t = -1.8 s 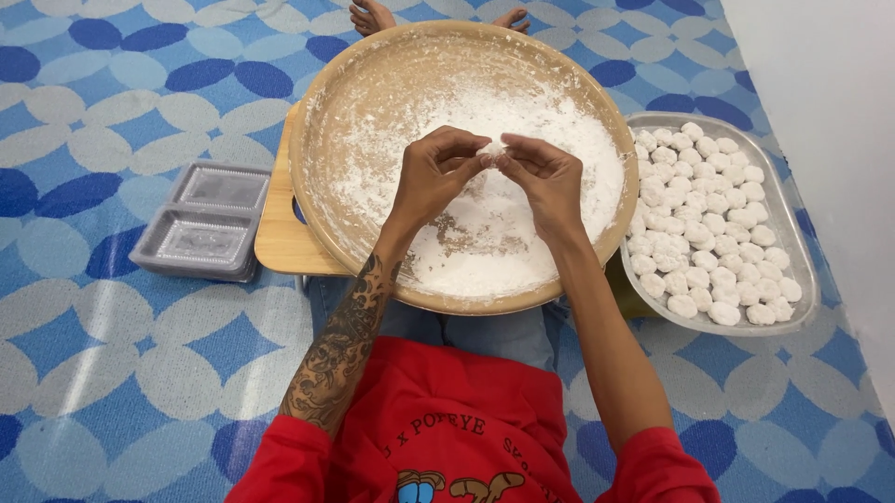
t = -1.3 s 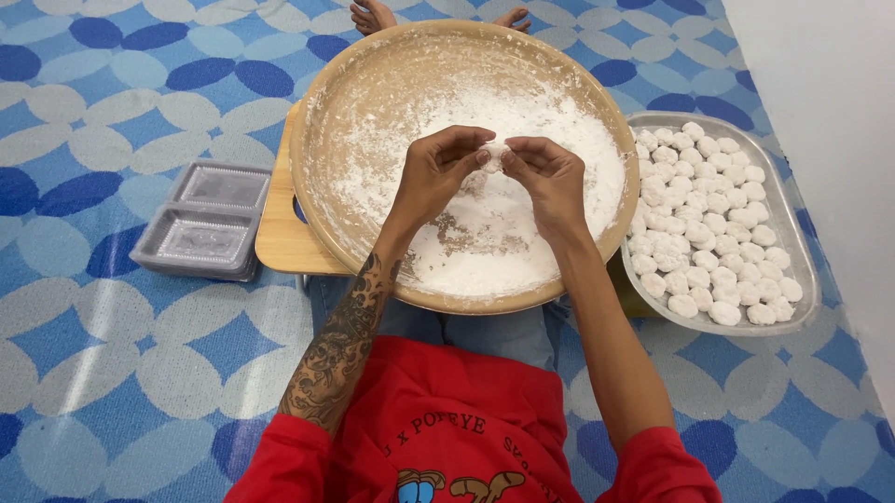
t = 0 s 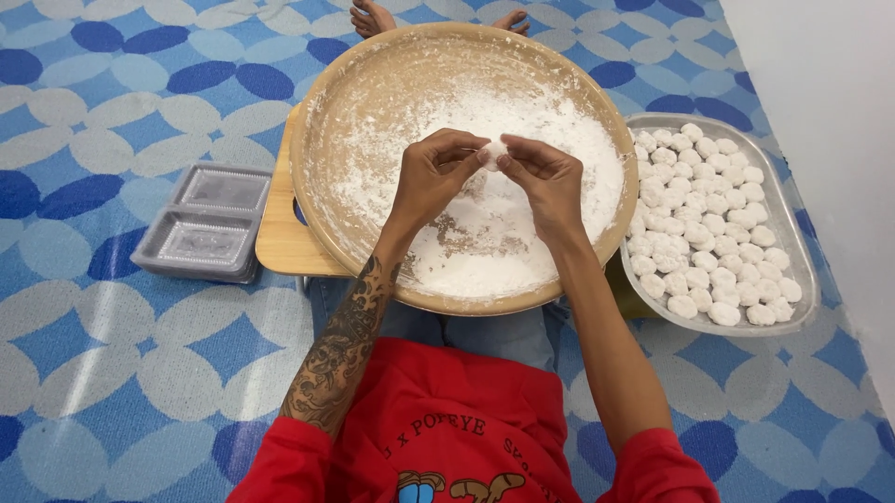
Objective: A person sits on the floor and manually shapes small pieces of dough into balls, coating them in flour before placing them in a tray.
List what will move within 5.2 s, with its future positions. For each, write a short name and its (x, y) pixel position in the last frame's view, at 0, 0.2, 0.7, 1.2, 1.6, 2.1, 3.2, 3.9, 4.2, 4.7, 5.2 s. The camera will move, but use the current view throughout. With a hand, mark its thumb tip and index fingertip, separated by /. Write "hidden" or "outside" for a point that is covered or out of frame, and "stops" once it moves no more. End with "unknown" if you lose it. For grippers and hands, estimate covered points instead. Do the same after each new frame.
small white dough ball: (494, 151) (496, 155) (492, 149) (490, 152) (497, 150) (498, 155) (503, 199) (504, 188) (498, 171) (492, 159) (496, 160)
left hand: (490, 154)/(489, 138) (494, 159)/(492, 142) (491, 156)/(487, 133) (489, 155)/(487, 136) (491, 157)/(488, 138) (497, 157)/(496, 139) (470, 144)/(472, 129) (482, 171)/(489, 157) (486, 168)/(493, 156) (491, 162)/(492, 140) (491, 166)/(491, 149)
right hand: (494, 156)/(504, 137) (497, 154)/(505, 142) (492, 156)/(501, 142) (489, 162)/(497, 141) (498, 155)/(512, 138) (499, 155)/(508, 145) (501, 201)/(497, 194) (502, 190)/(504, 179) (503, 164)/(503, 158) (494, 167)/(501, 148) (498, 161)/(506, 147)

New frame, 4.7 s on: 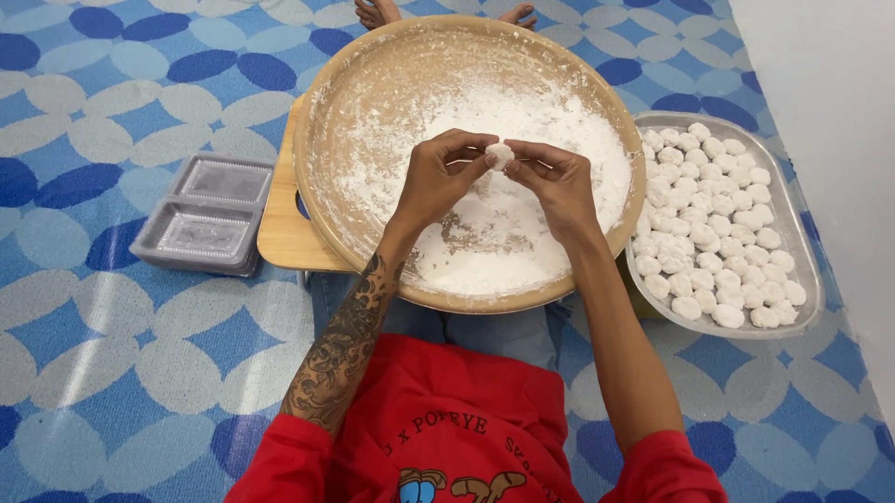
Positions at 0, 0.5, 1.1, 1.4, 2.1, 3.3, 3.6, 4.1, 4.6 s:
small white dough ball: (499, 155) (503, 156) (499, 157) (504, 156) (511, 156) (502, 202) (500, 206) (506, 178) (508, 166)
left hand: (498, 158)/(499, 136) (498, 162)/(498, 145) (497, 155)/(501, 136) (503, 158)/(502, 139) (509, 162)/(508, 143) (482, 148)/(489, 135) (482, 151)/(489, 139) (505, 185)/(510, 165) (503, 170)/(506, 141)
right hand: (501, 163)/(508, 144) (505, 158)/(513, 143) (500, 165)/(507, 145) (509, 156)/(516, 147) (517, 155)/(526, 145) (507, 203)/(499, 195) (501, 207)/(495, 206) (509, 176)/(517, 163) (513, 168)/(520, 155)

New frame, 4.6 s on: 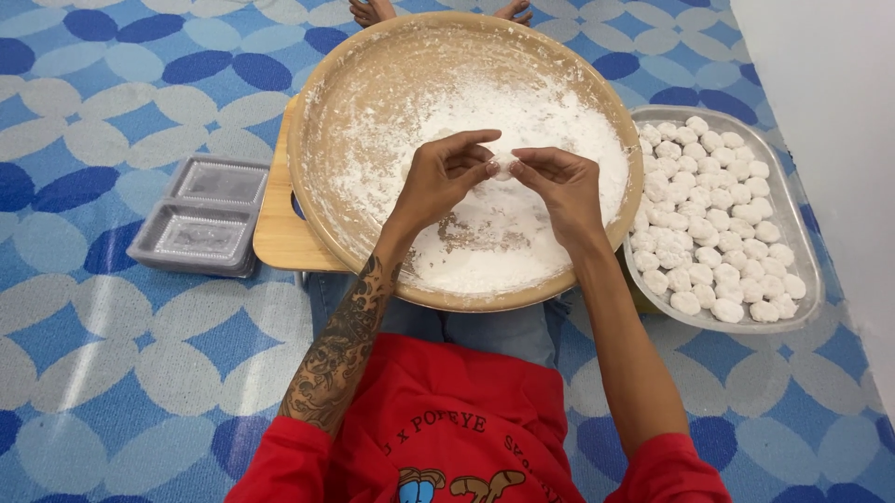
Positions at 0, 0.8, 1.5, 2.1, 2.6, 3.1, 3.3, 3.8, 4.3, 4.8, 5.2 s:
left hand: (498, 167)/(500, 138) (498, 167)/(499, 140) (494, 155)/(495, 136) (489, 149)/(493, 131) (492, 156)/(494, 143) stops

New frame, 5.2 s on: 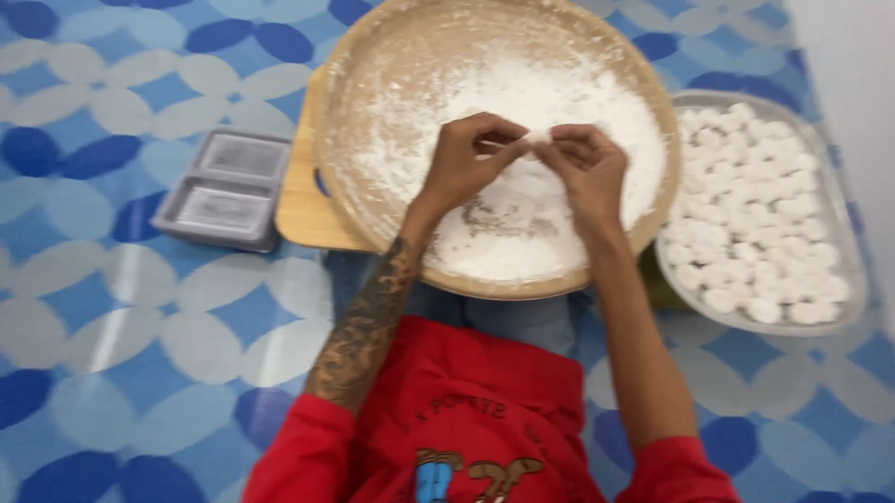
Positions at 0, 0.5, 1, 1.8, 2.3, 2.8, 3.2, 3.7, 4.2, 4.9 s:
small white dough ball: (538, 140) (538, 139) (535, 138) (579, 153) (735, 211) (741, 243) hidden hidden hidden hidden
large lump of dough: hidden hidden hidden (485, 149) (485, 149) (485, 149) (485, 149) (485, 149) (469, 138) (474, 146)
left hand: (531, 145)/(528, 130) (533, 146)/(536, 120) (532, 137)/(534, 119) (584, 151)/(586, 136) (726, 206)/(735, 193) (725, 244)/(742, 232) (726, 217)/(733, 212) (468, 152)/(481, 122) (459, 162)/(447, 112) (459, 174)/(454, 108)
right hand: (536, 145)/(553, 129) (537, 143)/(554, 126) (535, 146)/(548, 129) (584, 147)/(587, 135) (749, 202)/(760, 195) (747, 248)/(758, 241) (729, 200)/(738, 193) (523, 163)/(519, 144) (479, 143)/(485, 106) (497, 153)/(478, 124)

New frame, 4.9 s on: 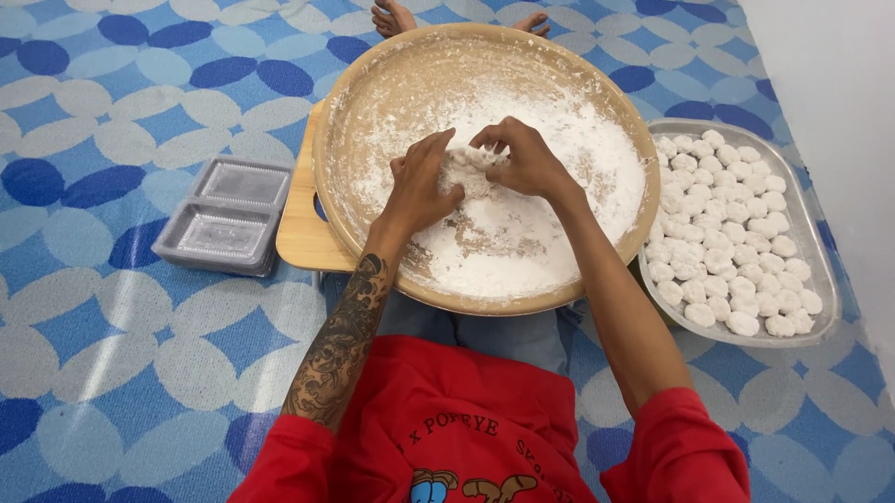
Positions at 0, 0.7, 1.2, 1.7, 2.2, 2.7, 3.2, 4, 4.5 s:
large lump of dough: (473, 166) (484, 200) (485, 201) (482, 198) (480, 195) (470, 192) (476, 203) (485, 232) (491, 236)
left hand: (459, 193)/(454, 132) (476, 213)/(471, 183) (479, 202)/(477, 170) (481, 224)/(479, 171) (446, 182)/(464, 165) (446, 177)/(458, 157) (417, 146)/(439, 131) (431, 148)/(452, 137) (483, 217)/(507, 190)
right hand: (495, 172)/(476, 146) (501, 200)/(490, 169) (493, 196)/(496, 173) (484, 219)/(473, 179) (494, 202)/(490, 174) (464, 199)/(473, 161) (479, 201)/(488, 182) (501, 232)/(502, 214) (500, 231)/(500, 217)

